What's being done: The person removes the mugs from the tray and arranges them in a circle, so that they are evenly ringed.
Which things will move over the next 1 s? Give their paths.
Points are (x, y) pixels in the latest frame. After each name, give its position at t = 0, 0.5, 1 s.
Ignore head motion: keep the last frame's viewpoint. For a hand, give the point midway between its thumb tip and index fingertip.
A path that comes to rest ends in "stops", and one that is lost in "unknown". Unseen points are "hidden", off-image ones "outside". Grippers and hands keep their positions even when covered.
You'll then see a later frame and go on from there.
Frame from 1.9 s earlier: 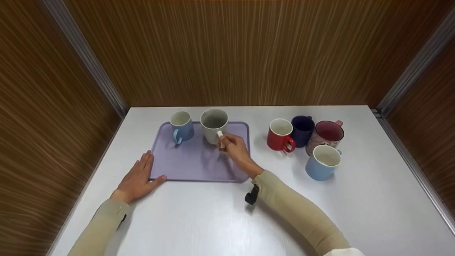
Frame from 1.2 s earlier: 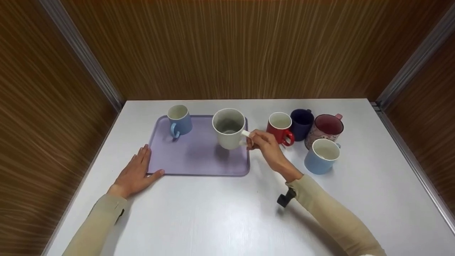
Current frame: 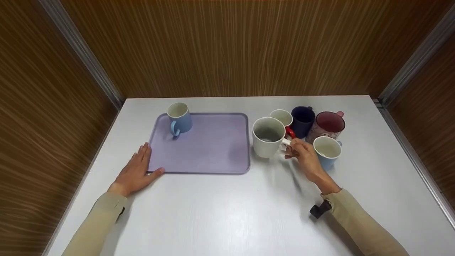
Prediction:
right hand: (295, 146) (298, 150) (301, 153)

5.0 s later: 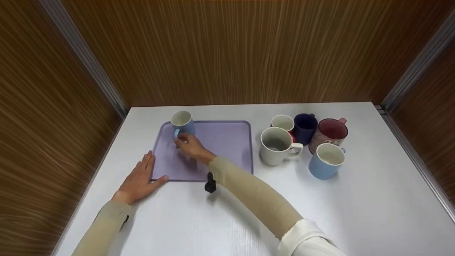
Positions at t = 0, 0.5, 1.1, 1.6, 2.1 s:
light blue mug: (183, 124) (182, 127) (184, 130) (190, 132) (201, 125)
right hand: (180, 137) (182, 139) (191, 138) (200, 139) (216, 134)

